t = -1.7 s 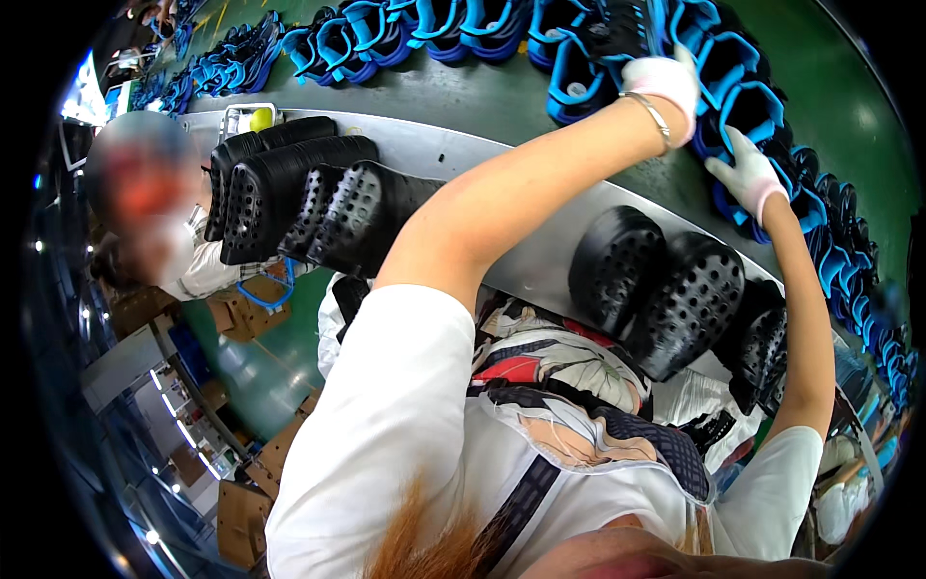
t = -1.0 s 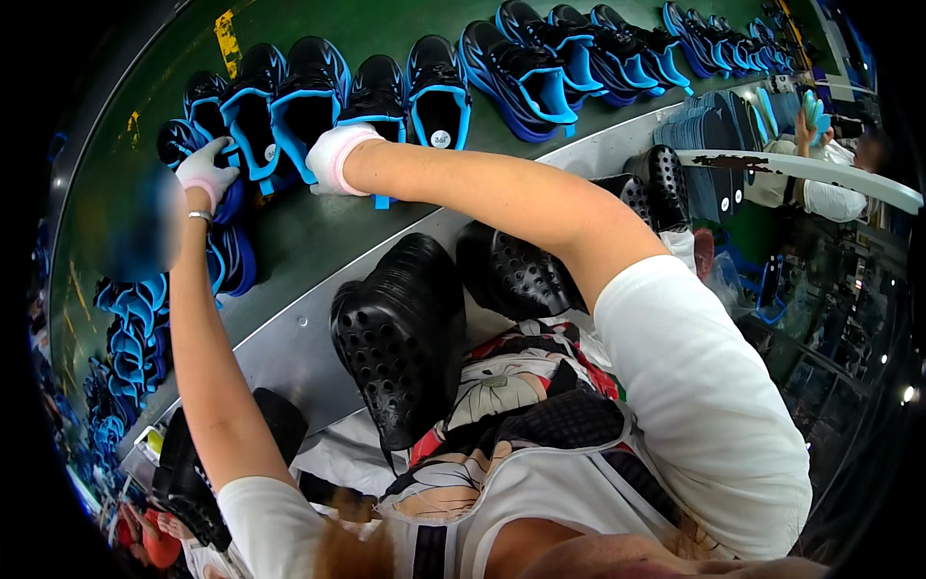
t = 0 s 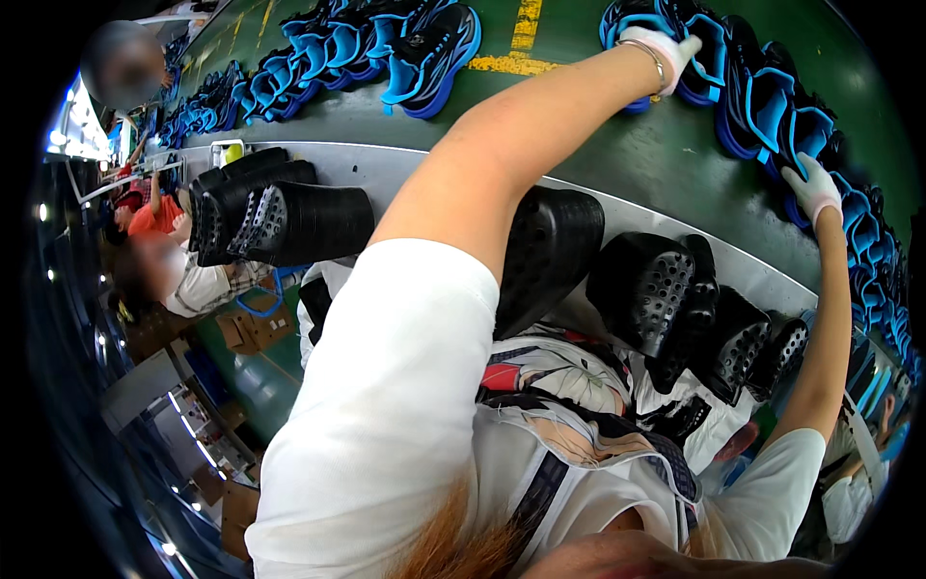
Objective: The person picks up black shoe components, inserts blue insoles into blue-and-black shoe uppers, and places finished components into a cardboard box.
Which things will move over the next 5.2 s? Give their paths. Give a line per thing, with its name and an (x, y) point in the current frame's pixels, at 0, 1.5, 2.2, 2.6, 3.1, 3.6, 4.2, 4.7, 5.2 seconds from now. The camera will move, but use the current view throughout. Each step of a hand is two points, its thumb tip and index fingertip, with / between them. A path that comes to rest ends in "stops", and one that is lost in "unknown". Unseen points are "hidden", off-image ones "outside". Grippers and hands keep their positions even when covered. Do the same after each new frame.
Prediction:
black perforated shoe insert: hidden hidden hidden hidden (731, 315) (731, 315) (729, 312) (680, 229) (310, 81)
black and blue sneaker: hidden (242, 98) (242, 98) (353, 54) (354, 43) stops
black and blue sneaker: hidden (261, 91) (261, 91) (394, 46) (388, 39) stops
left hand: (691, 76)/(676, 57) (408, 78)/(407, 68) (317, 84)/(313, 83) (371, 90)/(367, 90) (324, 86)/(335, 70) (393, 176)/(410, 151) (418, 195)/(433, 175) (413, 140)/(449, 107) (269, 45)/(289, 48)
right hand: (788, 170)/(800, 153) (567, 35)/(557, 36) (577, 56)/(563, 47) (564, 58)/(546, 43) (683, 163)/(701, 159) (728, 355)/(745, 342) (707, 349)/(734, 326) (672, 310)/(716, 264) (287, 112)/(332, 89)

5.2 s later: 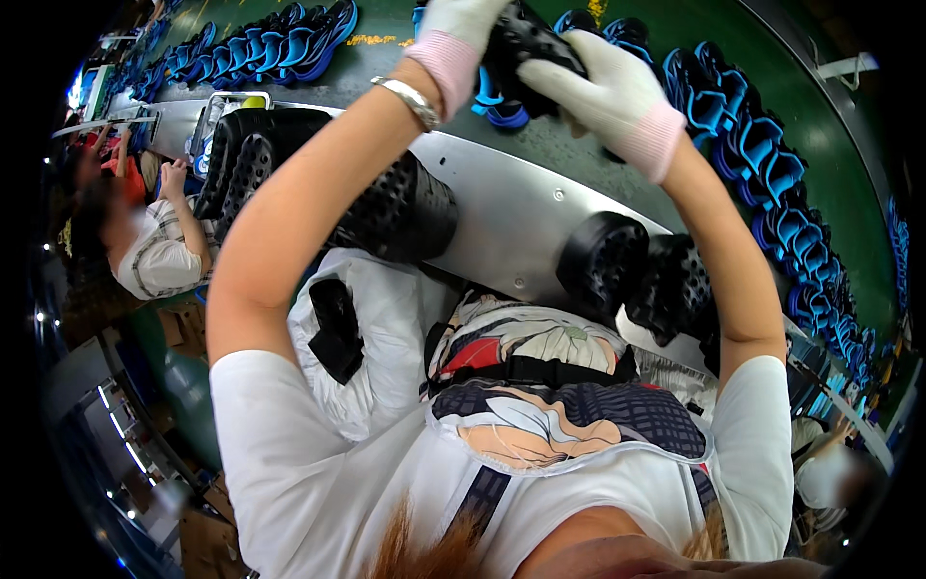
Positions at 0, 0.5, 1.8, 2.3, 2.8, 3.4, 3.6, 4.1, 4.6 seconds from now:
black perforated shoe insert: (530, 52) (499, 34) hidden hidden hidden hidden hidden hidden hidden
black perforated shoe insert: (784, 356) (784, 356) (784, 356) (784, 356) (784, 356) (784, 356) (781, 356) (808, 293) (571, 49)
black and blue sneaker: (445, 26) (445, 26) (402, 50) (397, 49) hidden hidden hidden hidden (355, 39)
left hand: outside (455, 67)/(461, 54) (438, 105)/(428, 104) (427, 98)/(419, 99) (339, 91)/(346, 71) (557, 155)/(579, 138) (568, 175)/(589, 156) (673, 202)/(671, 171) outside/(601, 27)
right hand: (527, 78)/(555, 79) (511, 52)/(544, 50) (421, 64)/(418, 59) (398, 56)/(394, 52) (611, 81)/(607, 73) (759, 376)/(769, 368) (759, 372)/(770, 363) (791, 332)/(806, 313) (629, 74)/(621, 33)

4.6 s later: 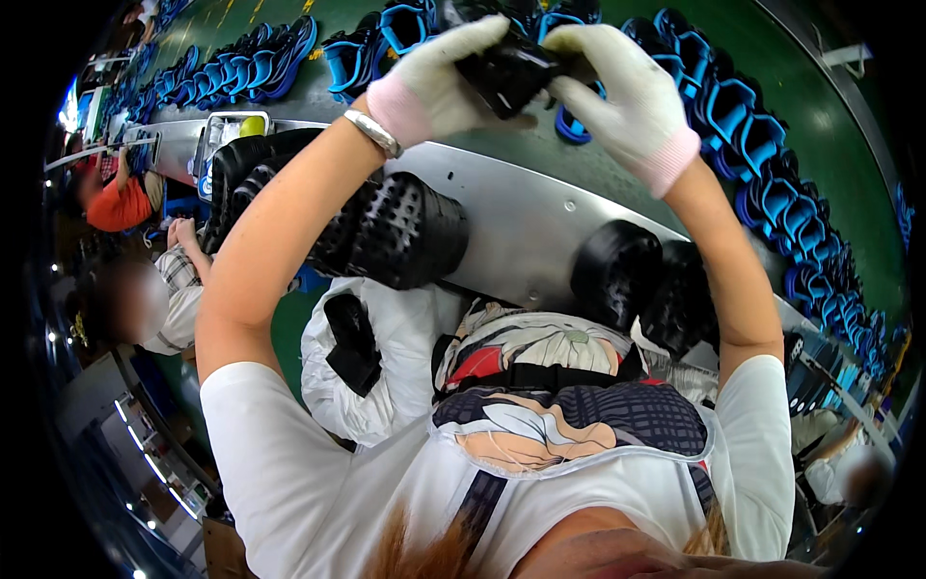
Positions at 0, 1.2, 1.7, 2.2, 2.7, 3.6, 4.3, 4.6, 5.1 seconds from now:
black perforated shoe insert: (506, 61) (382, 24) (377, 17) hidden hidden hidden hidden hidden hidden
pair of black and blue sneakers: hidden (408, 27) (408, 27) (408, 27) (408, 27) (439, 22) (530, 39) (805, 508) (738, 388)
pair of black and blue sneakers: hidden (530, 48) (530, 48) (530, 48) (530, 48) (534, 42) (811, 282) (769, 452) (711, 418)
black and blue sneaker: (408, 26) (391, 38) (391, 43) (383, 28) (389, 35) (376, 24) hidden hidden hidden
left hand: (489, 17)/(537, 34) (414, 64)/(411, 55) (412, 54)/(411, 51) (411, 71)/(408, 69) (399, 76)/(400, 70) (434, 90)/(444, 56) outside (752, 423)/(776, 356) (695, 383)/(701, 373)
right hand: (564, 75)/(553, 38) (391, 22)/(406, 18) outside (387, 43)/(394, 39) (373, 22)/(383, 28) (489, 80)/(515, 53) (856, 270)/(857, 230) (765, 498)/(785, 472) (696, 418)/(694, 421)

